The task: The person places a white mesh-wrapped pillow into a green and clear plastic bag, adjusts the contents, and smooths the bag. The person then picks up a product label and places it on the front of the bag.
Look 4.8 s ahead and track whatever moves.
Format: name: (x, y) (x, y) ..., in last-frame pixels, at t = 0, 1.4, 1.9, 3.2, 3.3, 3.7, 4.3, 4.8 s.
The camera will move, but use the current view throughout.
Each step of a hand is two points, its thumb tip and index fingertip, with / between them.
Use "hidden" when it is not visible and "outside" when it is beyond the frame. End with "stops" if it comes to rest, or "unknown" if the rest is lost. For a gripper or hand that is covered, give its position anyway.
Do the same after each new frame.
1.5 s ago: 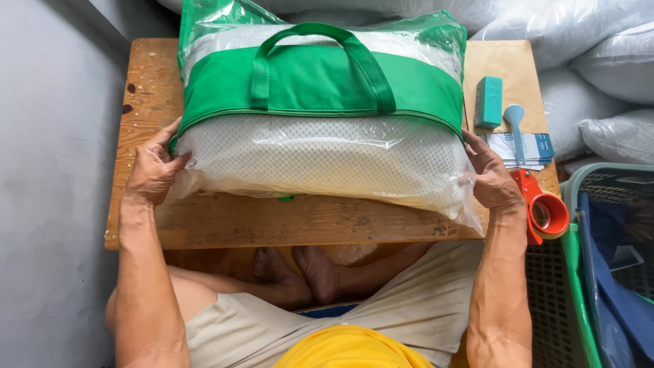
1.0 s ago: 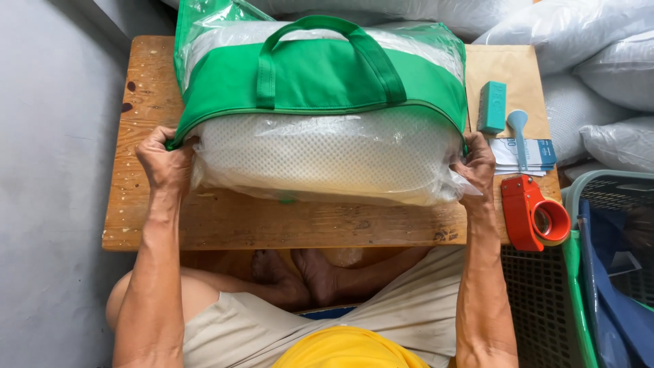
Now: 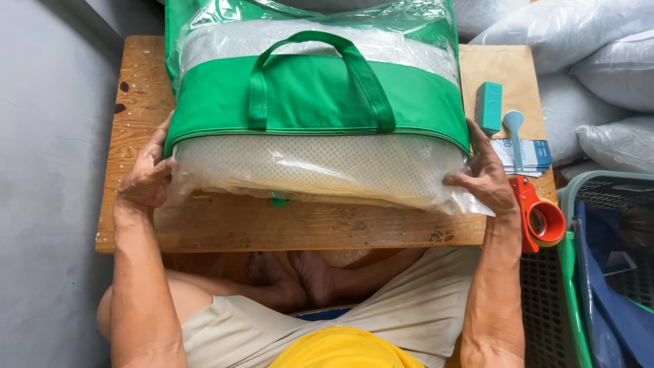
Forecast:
green and clear plastic carry bag: (317, 80) (317, 87) (322, 97) (317, 92) (319, 93) (319, 103) stops
white mesh pillow: (319, 112) (318, 111) (319, 117) (315, 104) (316, 101) (319, 99) (315, 105) (311, 95)
left hand: (169, 157)/(176, 111) (175, 174)/(161, 118) (197, 162)/(183, 154) (417, 176)/(439, 164) (415, 175)/(437, 167) (390, 204)/(402, 196) (205, 207)/(186, 214) (158, 170)/(164, 156)
right hand: (449, 179)/(468, 117) (454, 194)/(473, 129) (428, 171)/(451, 164) (479, 174)/(466, 169) (480, 181)/(466, 173) (459, 180)/(481, 173) (243, 202)/(234, 190) (210, 185)/(182, 177)

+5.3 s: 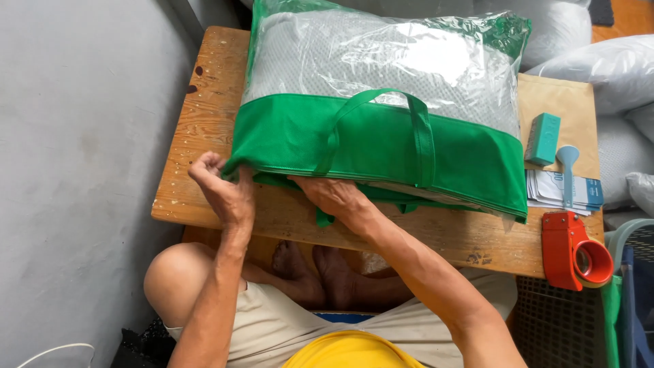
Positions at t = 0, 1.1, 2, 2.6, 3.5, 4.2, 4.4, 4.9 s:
green and clear plastic carry bag: (380, 107) (379, 101) (386, 120) (388, 113) (393, 132) stops
white mesh pillow: (380, 92) (386, 86) (391, 97) (393, 94) (396, 111) stops
left hand: (244, 161)/(216, 157) (350, 271)/(357, 278) (302, 133)/(287, 86) (379, 134)/(375, 63) (325, 96)/(292, 52) (385, 126)/(383, 69) (387, 127)/(384, 70) (389, 135)/(389, 77)
right hand: (288, 174)/(277, 153) (338, 189)/(363, 149) (402, 197)/(386, 208) (457, 221)/(429, 228) (428, 119)/(459, 78) (455, 115)/(486, 79) (478, 103)/(501, 81) (442, 112)/(478, 72)

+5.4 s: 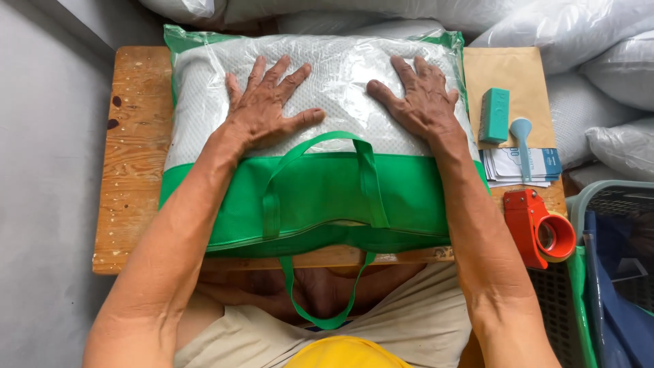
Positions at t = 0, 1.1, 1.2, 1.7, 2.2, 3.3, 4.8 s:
QOZY product label: (521, 163) (521, 163) (521, 163) (521, 163) (521, 163) (521, 163) (541, 156)
light blue plastic spoon: (522, 143) (522, 143) (522, 143) (522, 143) (522, 143) (522, 143) (519, 128)
left hand: (323, 116)/(309, 66) (322, 151)/(305, 82) (322, 157)/(305, 93) (307, 175)/(278, 104) (259, 210)/(223, 149) (338, 355)/(368, 255) (506, 163)/(537, 152)
right hand: (371, 84)/(395, 55) (354, 124)/(388, 61) (341, 136)/(368, 75) (341, 155)/(374, 90) (349, 178)/(383, 119) (494, 239)/(492, 231) (563, 156)/(567, 156)

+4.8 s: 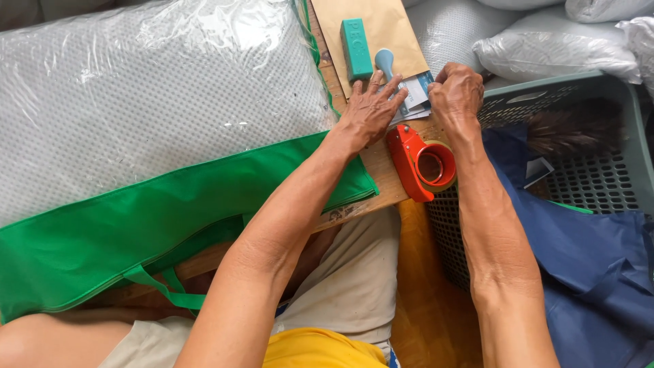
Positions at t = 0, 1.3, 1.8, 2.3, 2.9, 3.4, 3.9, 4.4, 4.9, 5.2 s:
QOZY product label: (414, 92) (434, 89) (402, 145) (304, 270) (280, 267) (256, 267) (236, 287) (252, 280) (291, 273) (293, 276)
light blue plastic spoon: (386, 67) (376, 59) (372, 65) stops
left hand: (379, 109)/(405, 89) (384, 125)/(387, 89) (313, 111)/(361, 127) (282, 227)/(279, 244) (218, 295)/(221, 295) (178, 259)/(191, 264) (176, 253)/(189, 260) (154, 275)/(173, 281) (172, 281)/(175, 264) (120, 301)/(103, 298)
right hand: (432, 85)/(436, 85) (470, 70)/(479, 50) (440, 202)/(448, 180) (350, 258)/(345, 257) (336, 262)/(337, 281) (315, 274)/(302, 285) (276, 292)/(261, 304) (292, 277)/(290, 257) (318, 278)/(307, 273) (320, 278)/(308, 278)

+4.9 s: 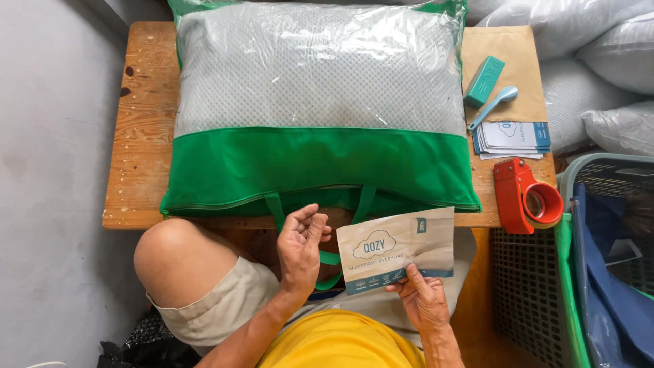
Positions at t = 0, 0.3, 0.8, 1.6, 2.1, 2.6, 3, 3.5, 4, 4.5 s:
QOZY product label: (396, 249) (395, 253) (369, 261) (381, 258) (332, 211) (323, 85) (321, 80) (316, 66) (318, 73) (318, 73)
left hand: (316, 216)/(313, 207) (271, 219)/(254, 214) (267, 189)/(260, 212) (283, 179)/(294, 174) (287, 191)/(300, 183) (287, 192)/(289, 204) (287, 196)/(286, 229) (291, 198)/(296, 200) (298, 199)/(302, 209) (295, 212)/(298, 209)
right hand: (410, 266)/(397, 260) (409, 267)/(395, 266) (391, 272)/(380, 263) (402, 261)/(406, 278) (355, 194)/(353, 201) (347, 174)/(345, 164) (352, 185)/(351, 174) (341, 184)/(341, 170) (363, 211)/(362, 201) (493, 134)/(491, 130)

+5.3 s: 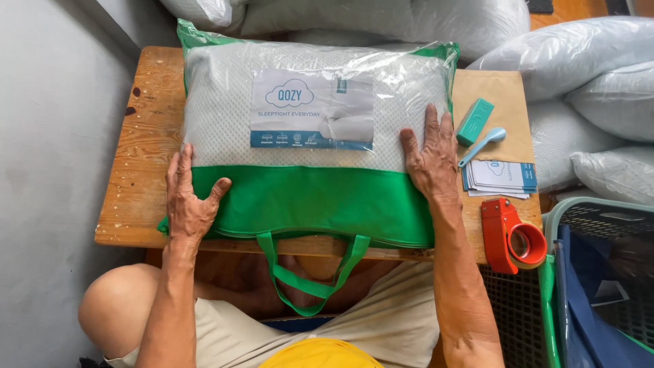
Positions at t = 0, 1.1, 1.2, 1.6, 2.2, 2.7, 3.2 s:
green and clear plastic carry bag: (315, 146) (325, 154) (326, 154) (323, 152) (322, 151) stops
left hand: (231, 180)/(189, 144) (231, 185)/(186, 150) (232, 185)/(186, 150) (232, 185)/(186, 149) (232, 187)/(187, 149) (232, 182)/(188, 148) (186, 190)/(167, 162)

